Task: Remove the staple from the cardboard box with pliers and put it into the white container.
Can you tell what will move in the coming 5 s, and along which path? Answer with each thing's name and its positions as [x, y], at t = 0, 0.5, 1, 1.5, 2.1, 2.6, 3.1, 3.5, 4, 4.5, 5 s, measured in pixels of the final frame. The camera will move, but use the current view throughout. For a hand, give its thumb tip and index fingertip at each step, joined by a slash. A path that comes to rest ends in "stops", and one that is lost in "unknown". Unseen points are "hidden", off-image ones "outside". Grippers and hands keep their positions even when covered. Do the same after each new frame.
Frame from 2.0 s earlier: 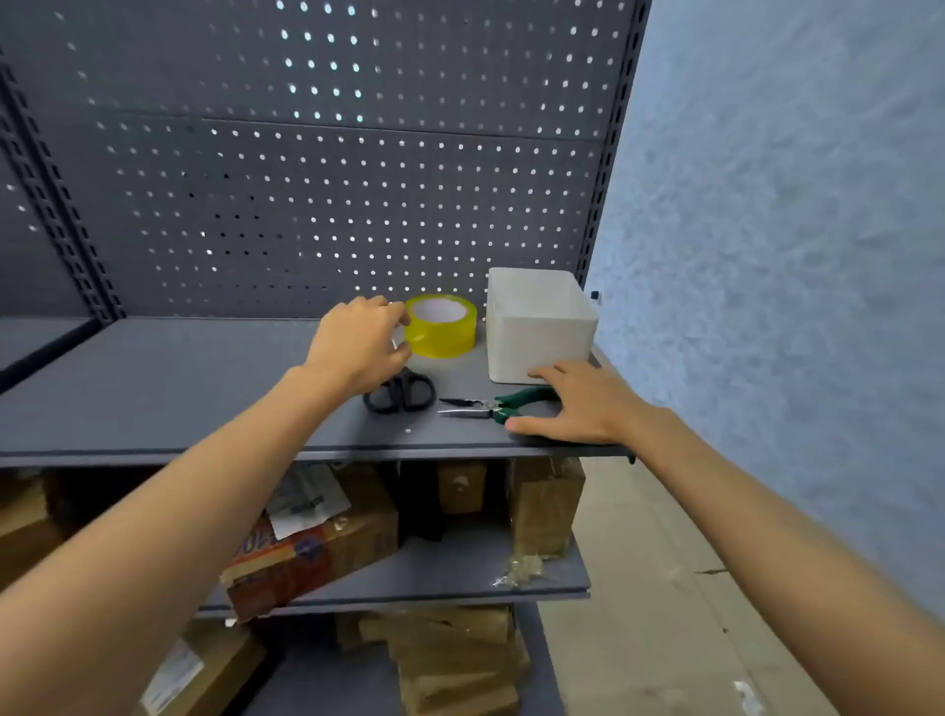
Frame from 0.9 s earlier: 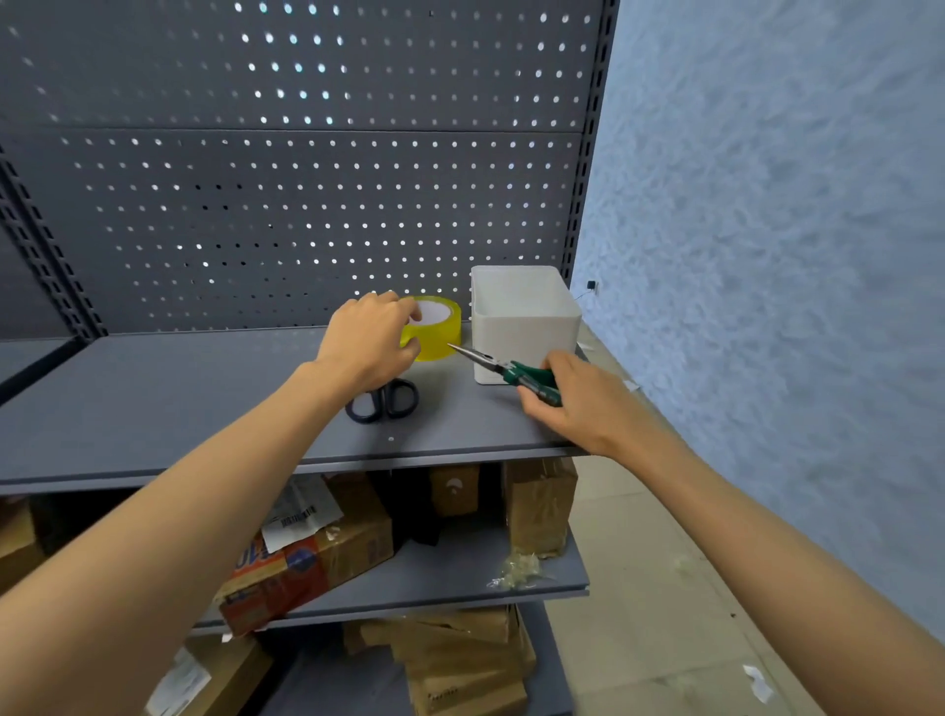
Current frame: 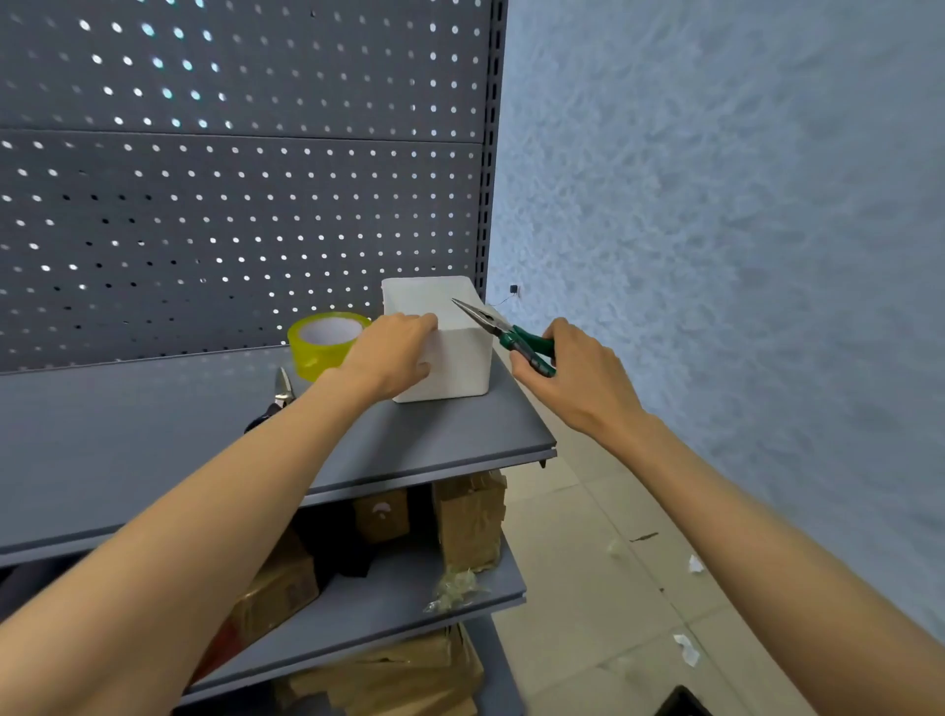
green-handled needle-nose pliers: [511, 337] [488, 274] [273, 315] outside outside outside outside outside outside outside outside
white plastic container: [440, 337] [395, 288] [98, 338] outside outside outside outside outside stops
left hand: [426, 360]/[422, 330] [371, 318]/[363, 293] [60, 393]/[35, 358] outside outside outside outside outside outside outside outside
right hand: [513, 349]/[545, 351] [485, 288]/[513, 299] [274, 332]/[314, 341] outside/[52, 382] outside outside outside outside outside outside outside

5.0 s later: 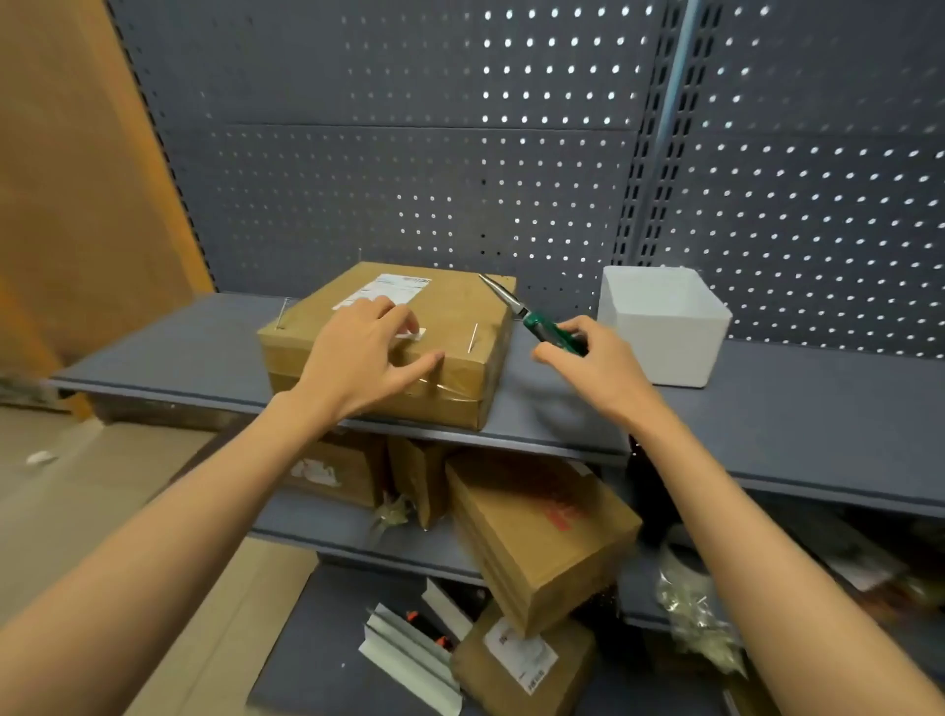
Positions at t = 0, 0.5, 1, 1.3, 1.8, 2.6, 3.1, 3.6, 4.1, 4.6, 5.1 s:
green-handled needle-nose pliers: [534, 320] [533, 356] [529, 371] [517, 368] [516, 372] [515, 372] [519, 306] [549, 311] [645, 313] [652, 317] [654, 322]
long metal nail: [472, 338] [472, 338] [472, 338] [472, 338] [472, 338] [473, 336] [489, 270] [520, 278] [624, 281] [630, 286] hidden
left hand: [442, 349]/[410, 338] [461, 364]/[444, 341] [462, 368]/[448, 341] [463, 369]/[447, 342] [463, 368]/[446, 342] [462, 367]/[444, 346] [464, 367]/[442, 346] [463, 368]/[447, 342] [481, 369]/[464, 345] stops
right hand: [530, 347]/[544, 332] [530, 379]/[545, 360] [525, 394]/[539, 378] [520, 392]/[527, 386] [523, 396]/[522, 403] [519, 395]/[524, 404] [518, 329]/[525, 345] [546, 333]/[557, 351] [637, 330]/[664, 346] [642, 332]/[684, 340] [641, 342]/[695, 340]

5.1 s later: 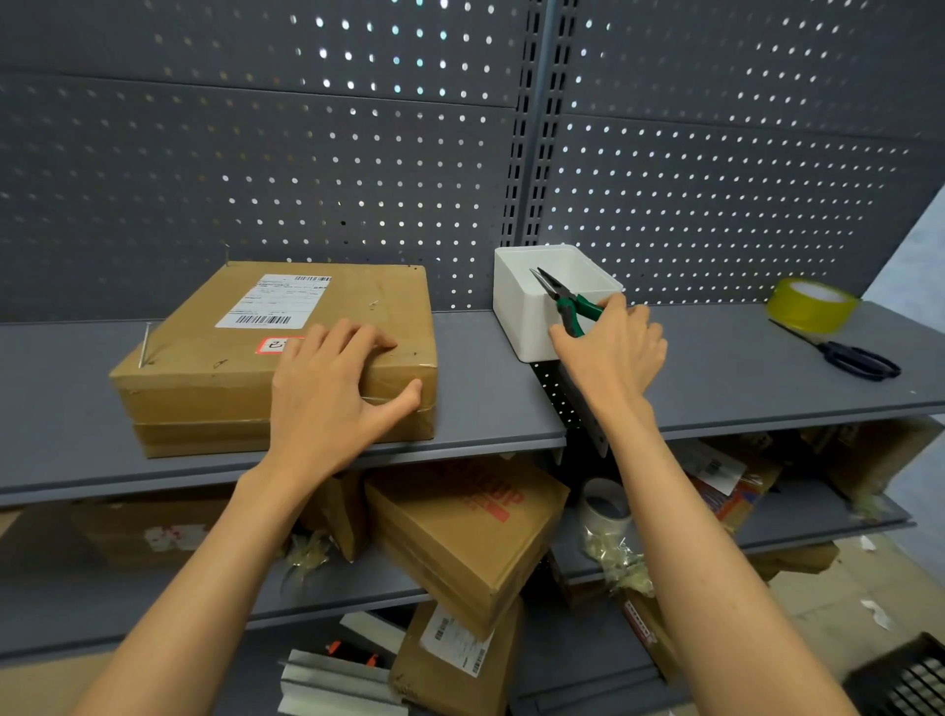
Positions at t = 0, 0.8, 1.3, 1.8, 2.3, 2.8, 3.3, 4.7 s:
green-handled needle-nose pliers: [567, 301] [496, 297] [468, 286] [452, 262] [442, 268] [437, 274] stops
left hand: [419, 377]/[386, 351] [420, 376]/[388, 348] [396, 303]/[387, 292] [411, 286]/[385, 263] [414, 294]/[382, 271] stops
right hand: [560, 322]/[604, 313] [491, 315]/[533, 297] [467, 302]/[503, 282] [450, 276]/[479, 248] [442, 279]/[468, 253] [439, 287]/[464, 259] [441, 317]/[468, 286] [444, 305]/[470, 279]

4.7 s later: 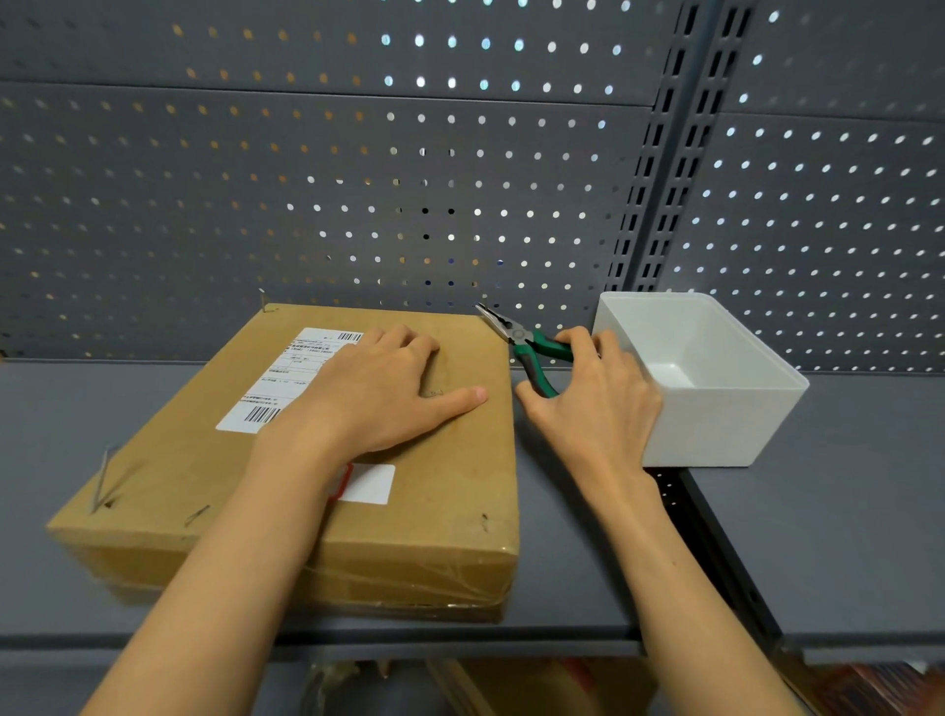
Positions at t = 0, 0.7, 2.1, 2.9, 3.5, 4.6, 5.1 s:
green-handled needle-nose pliers: [524, 343] [513, 320] [713, 338] [718, 337] [568, 337] [521, 391] [523, 403]
left hand: [490, 385]/[449, 337] [492, 390]/[451, 339] [490, 389]/[448, 341] [488, 388]/[445, 341] [460, 416]/[418, 344] [424, 455]/[444, 386] [427, 452]/[441, 393]
right hand: [524, 380]/[562, 346] [509, 361]/[549, 319] [708, 369]/[765, 343] [713, 366]/[773, 337] [560, 380]/[589, 330] [522, 434]/[536, 384] [543, 446]/[535, 382]

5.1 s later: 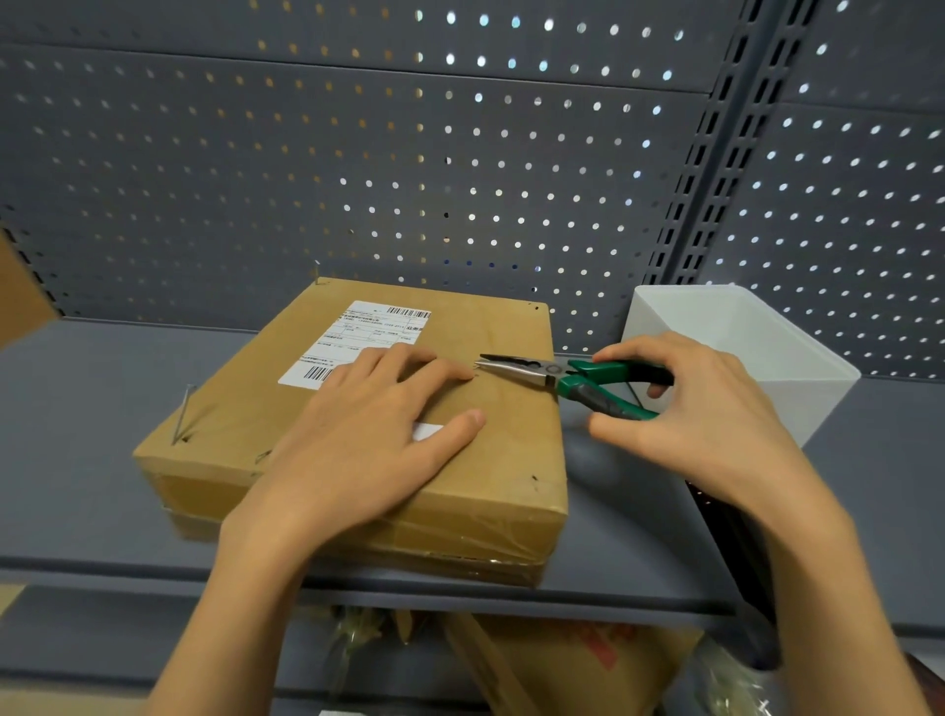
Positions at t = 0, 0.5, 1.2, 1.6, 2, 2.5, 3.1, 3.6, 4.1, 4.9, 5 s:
green-handled needle-nose pliers: [569, 378] [568, 384] [555, 380] [553, 385] [552, 368] [573, 359] [691, 338] [785, 357] [813, 387] [736, 358] [712, 348]
left hand: [483, 413]/[489, 364] [484, 412]/[484, 369] [484, 413]/[484, 368] [484, 414]/[484, 368] [482, 412]/[483, 370] [480, 413]/[486, 361] [480, 414]/[492, 355] [498, 400]/[499, 340] [499, 397]/[487, 357] [510, 387]/[478, 372] [490, 384]/[475, 374]
right hand: [589, 419]/[581, 359] [589, 424]/[582, 363] [574, 415]/[568, 366] [570, 423]/[567, 382] [557, 410]/[561, 370] [585, 400]/[583, 363] [689, 377]/[702, 348] [782, 394]/[813, 365] [807, 419]/[849, 382] [736, 393]/[766, 351] [715, 386]/[744, 341]

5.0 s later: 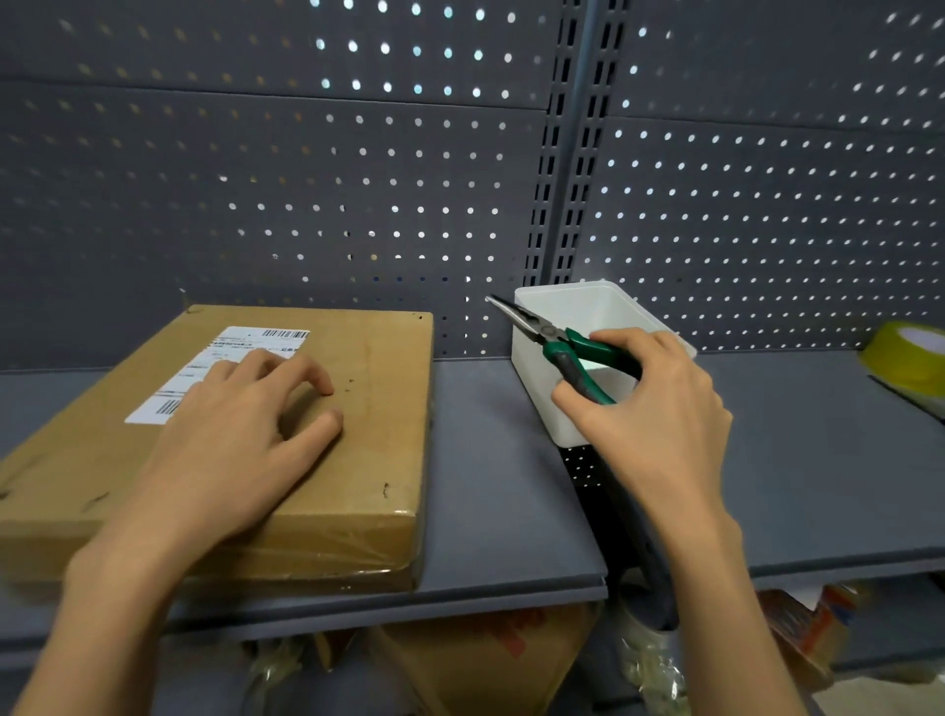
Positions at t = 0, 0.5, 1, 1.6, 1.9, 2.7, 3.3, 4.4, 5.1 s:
green-handled needle-nose pliers: [558, 343] [433, 340] [270, 362] [156, 481] [193, 529] [180, 511] [180, 524] [210, 516] [271, 462]
small metal staple: [96, 500] [96, 500] [96, 500] [96, 500] [96, 500] [96, 500] [82, 493] [129, 426] [185, 380]
left hand: [350, 399]/[340, 390] [235, 430]/[228, 417] outside outside/[23, 432] [4, 519]/[15, 435] [6, 522]/[33, 424] [10, 520]/[31, 430] [11, 521]/[29, 433] [55, 501]/[28, 429]
right hand: [561, 377]/[586, 333] [439, 383]/[458, 324] [262, 413]/[303, 344] [118, 555]/[207, 449] [158, 616]/[243, 494] [169, 594]/[233, 467] [165, 601]/[223, 487] [194, 586]/[241, 486] [255, 533]/[318, 434]

